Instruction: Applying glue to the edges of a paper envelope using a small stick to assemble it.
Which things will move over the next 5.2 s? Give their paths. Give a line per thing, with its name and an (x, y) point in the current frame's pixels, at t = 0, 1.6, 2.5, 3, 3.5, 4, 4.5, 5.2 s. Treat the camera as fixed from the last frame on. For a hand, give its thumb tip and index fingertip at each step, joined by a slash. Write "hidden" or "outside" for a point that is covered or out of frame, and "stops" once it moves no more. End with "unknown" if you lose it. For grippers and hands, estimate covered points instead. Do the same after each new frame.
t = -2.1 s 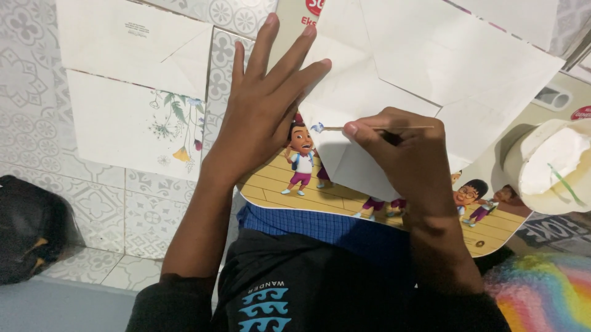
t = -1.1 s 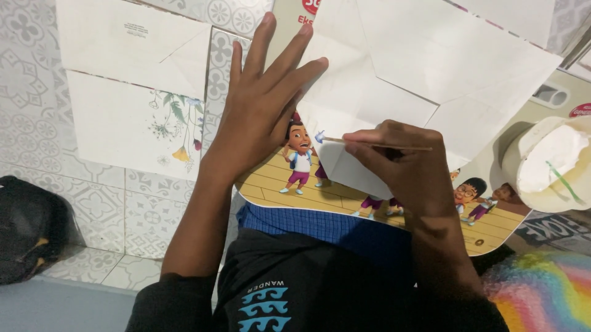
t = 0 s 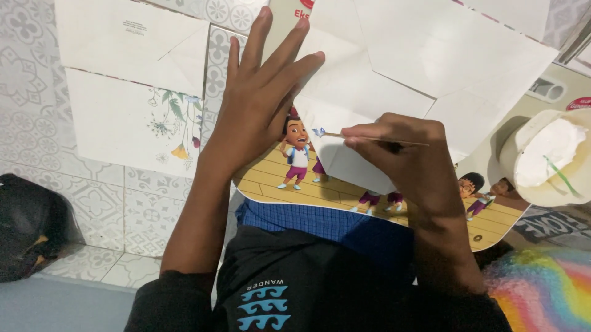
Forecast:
thin wooden glue stick with blue tip: (371, 138) outside outside outside outside (433, 142) (382, 135) (377, 134)
right hand: (348, 145)/(347, 135) outside (587, 168)/outside outside outside (407, 140)/(411, 142) (362, 138)/(365, 130) (358, 140)/(360, 131)

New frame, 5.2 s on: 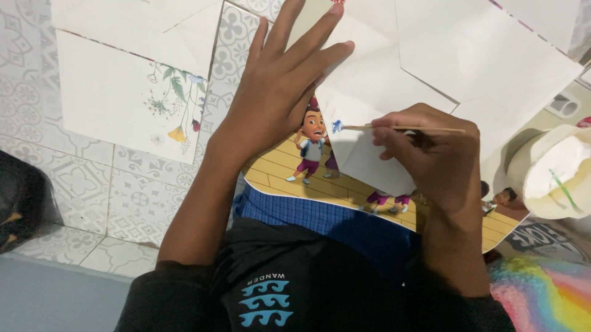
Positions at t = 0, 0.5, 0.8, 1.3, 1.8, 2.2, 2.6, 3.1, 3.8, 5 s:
thin wooden glue stick with blue tip: (399, 128) (398, 129) (406, 135) (403, 140) (399, 143) (398, 134) (395, 136) (399, 140) (399, 140) (393, 150)
right hand: (378, 133)/(382, 123) (377, 134)/(383, 125) (386, 138)/(387, 131) (382, 144)/(384, 139) (376, 147)/(380, 140) (377, 140)/(381, 134) (378, 139)/(382, 136) (372, 143)/(380, 140) (375, 140)/(381, 136) (369, 150)/(377, 146)

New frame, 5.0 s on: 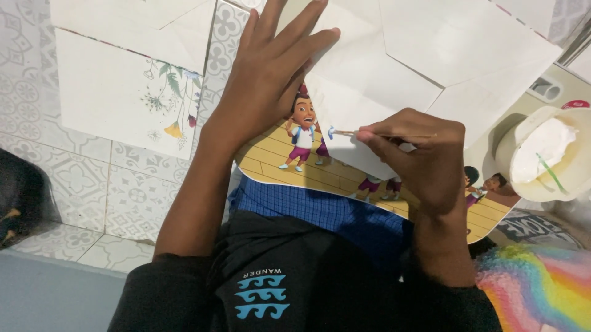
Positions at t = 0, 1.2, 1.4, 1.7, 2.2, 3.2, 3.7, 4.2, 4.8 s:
thin wooden glue stick with blue tip: (383, 135) (387, 130) (386, 122) (387, 132) (383, 107) (375, 135) (394, 100) (370, 99) (376, 100)
right hand: (361, 135)/(368, 131) (364, 130)/(371, 125) (362, 123)/(369, 119) (363, 132)/(368, 129) (357, 104)/(367, 103) (356, 136)/(363, 130) (370, 96)/(377, 94) (352, 95)/(357, 95) (355, 99)/(362, 96)

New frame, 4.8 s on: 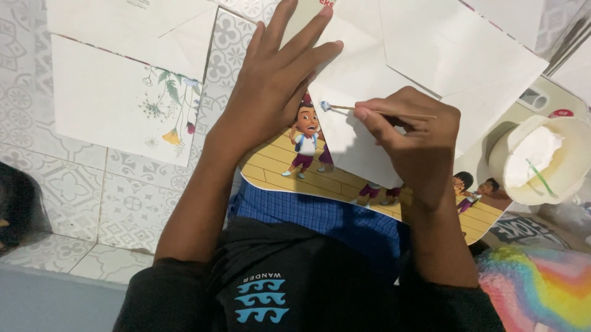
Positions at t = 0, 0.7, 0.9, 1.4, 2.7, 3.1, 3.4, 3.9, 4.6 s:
thin wooden glue stick with blue tip: (379, 112) (385, 135) (378, 142) (384, 142) outside (571, 176) (562, 176) stops
white folded paper envelope with open flap: (417, 74) (417, 74) (417, 74) (417, 74) (417, 74) (417, 74) (417, 74) (413, 96) (420, 99)
left hand: (314, 72)/(339, 50) (320, 71)/(340, 49) (320, 72)/(340, 49) (316, 72)/(339, 49) (314, 80)/(341, 56) (321, 78)/(347, 55) (323, 79)/(349, 55) (319, 96)/(345, 72) (324, 101)/(350, 82)
right hand: (359, 111)/(366, 109) (363, 136)/(368, 131) (358, 142)/(364, 138) (364, 140)/(368, 136) outside (563, 186)/(583, 182) (567, 220)/outside (431, 217)/(416, 190) (410, 222)/(403, 192)

